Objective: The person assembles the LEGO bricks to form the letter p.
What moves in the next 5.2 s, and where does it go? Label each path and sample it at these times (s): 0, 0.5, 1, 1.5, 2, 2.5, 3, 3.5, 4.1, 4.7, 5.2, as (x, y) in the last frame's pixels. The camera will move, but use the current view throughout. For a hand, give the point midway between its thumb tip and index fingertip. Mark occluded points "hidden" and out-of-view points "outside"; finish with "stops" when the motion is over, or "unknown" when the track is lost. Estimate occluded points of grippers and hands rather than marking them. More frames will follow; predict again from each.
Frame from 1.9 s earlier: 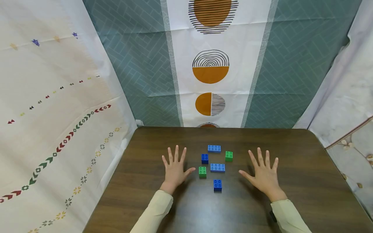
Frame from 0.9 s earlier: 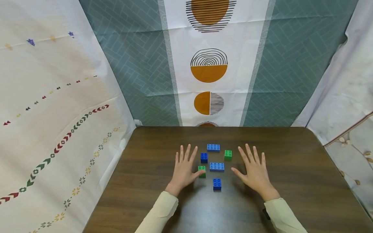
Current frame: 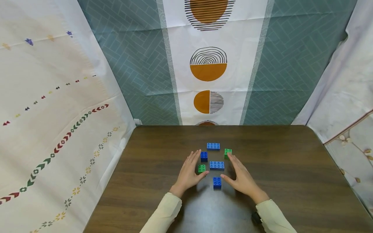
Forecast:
left hand: (203, 162) (202, 164) (202, 166) (200, 169) (200, 170) (200, 170) (200, 170) (200, 170) (200, 170) (201, 169) (205, 168)
right hand: (223, 165) (219, 172) (216, 177) (216, 181) (217, 182) (217, 183) (217, 179) (216, 176) stops

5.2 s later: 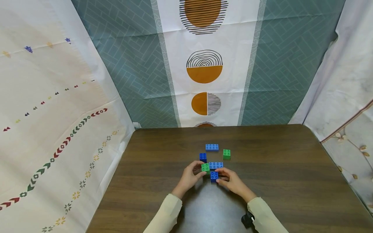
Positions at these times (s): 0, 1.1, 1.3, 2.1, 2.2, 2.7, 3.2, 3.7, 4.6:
green square brick: (205, 168) (212, 172) stops
left hand: (203, 169) (210, 173) stops
right hand: (214, 176) (215, 176) (215, 176) (216, 176) (215, 176) (215, 176) (215, 176) (217, 175) (220, 163)

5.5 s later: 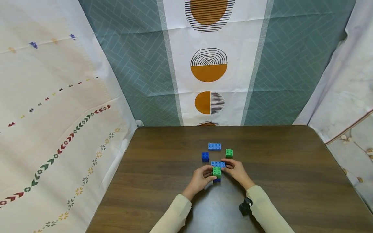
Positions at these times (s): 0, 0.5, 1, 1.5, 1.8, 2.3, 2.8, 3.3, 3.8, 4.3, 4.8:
light blue rectangular brick: (218, 165) (218, 165) (219, 164) (219, 164) (220, 163) (221, 161) (222, 160) (223, 159) (223, 159) (224, 162) (222, 166)

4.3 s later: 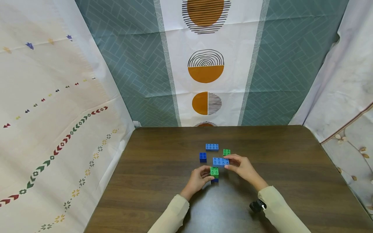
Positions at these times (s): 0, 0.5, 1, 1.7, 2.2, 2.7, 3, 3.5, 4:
light blue rectangular brick: (221, 162) (220, 166) (219, 168) stops
right hand: (223, 162) (222, 166) (221, 168) (219, 168) (218, 169) (216, 169) stops

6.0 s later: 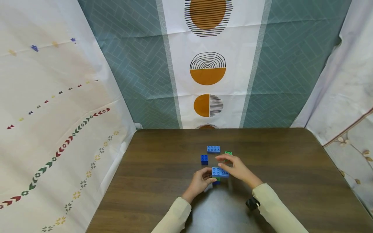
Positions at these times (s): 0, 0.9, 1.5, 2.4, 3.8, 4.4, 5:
dark blue square brick: (205, 159) (205, 159) (205, 159) (205, 160) (207, 157) (212, 157) (216, 157)
right hand: (216, 162) (212, 154) (207, 156) (204, 158) (207, 156) (212, 155) (216, 155)

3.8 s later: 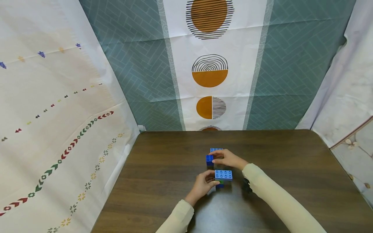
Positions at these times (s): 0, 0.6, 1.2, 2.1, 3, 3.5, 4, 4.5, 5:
dark blue square brick: (210, 160) (215, 159) (218, 159) (220, 163) (220, 170) stops
right hand: (210, 158) (215, 158) (219, 157) (221, 161) (222, 169) (221, 170) stops

